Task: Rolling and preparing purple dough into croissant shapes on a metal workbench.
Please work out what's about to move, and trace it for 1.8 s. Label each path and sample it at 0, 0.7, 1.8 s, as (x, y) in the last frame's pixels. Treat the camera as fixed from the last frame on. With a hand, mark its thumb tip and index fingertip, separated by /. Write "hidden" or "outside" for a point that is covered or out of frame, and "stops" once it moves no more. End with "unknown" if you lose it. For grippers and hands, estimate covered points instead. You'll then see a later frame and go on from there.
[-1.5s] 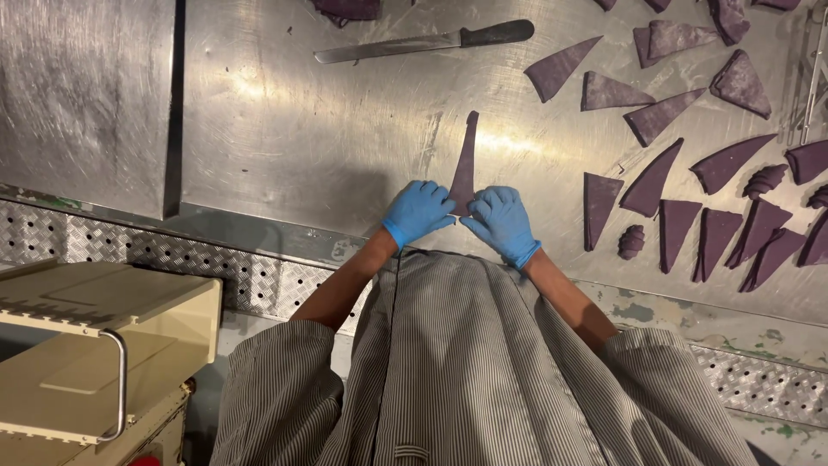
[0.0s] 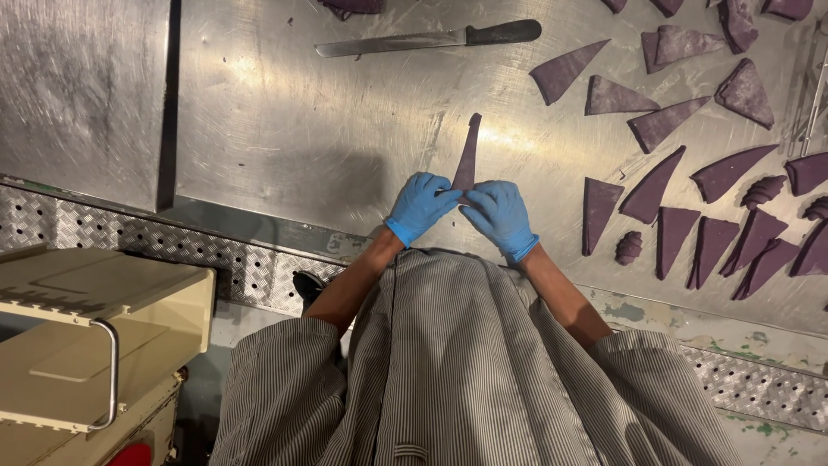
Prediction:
left hand: (454, 202)/(456, 194) (460, 196)/(462, 178) (473, 174)/(474, 156)
right hand: (463, 210)/(471, 190) (464, 199)/(468, 184) (472, 184)/(501, 138)

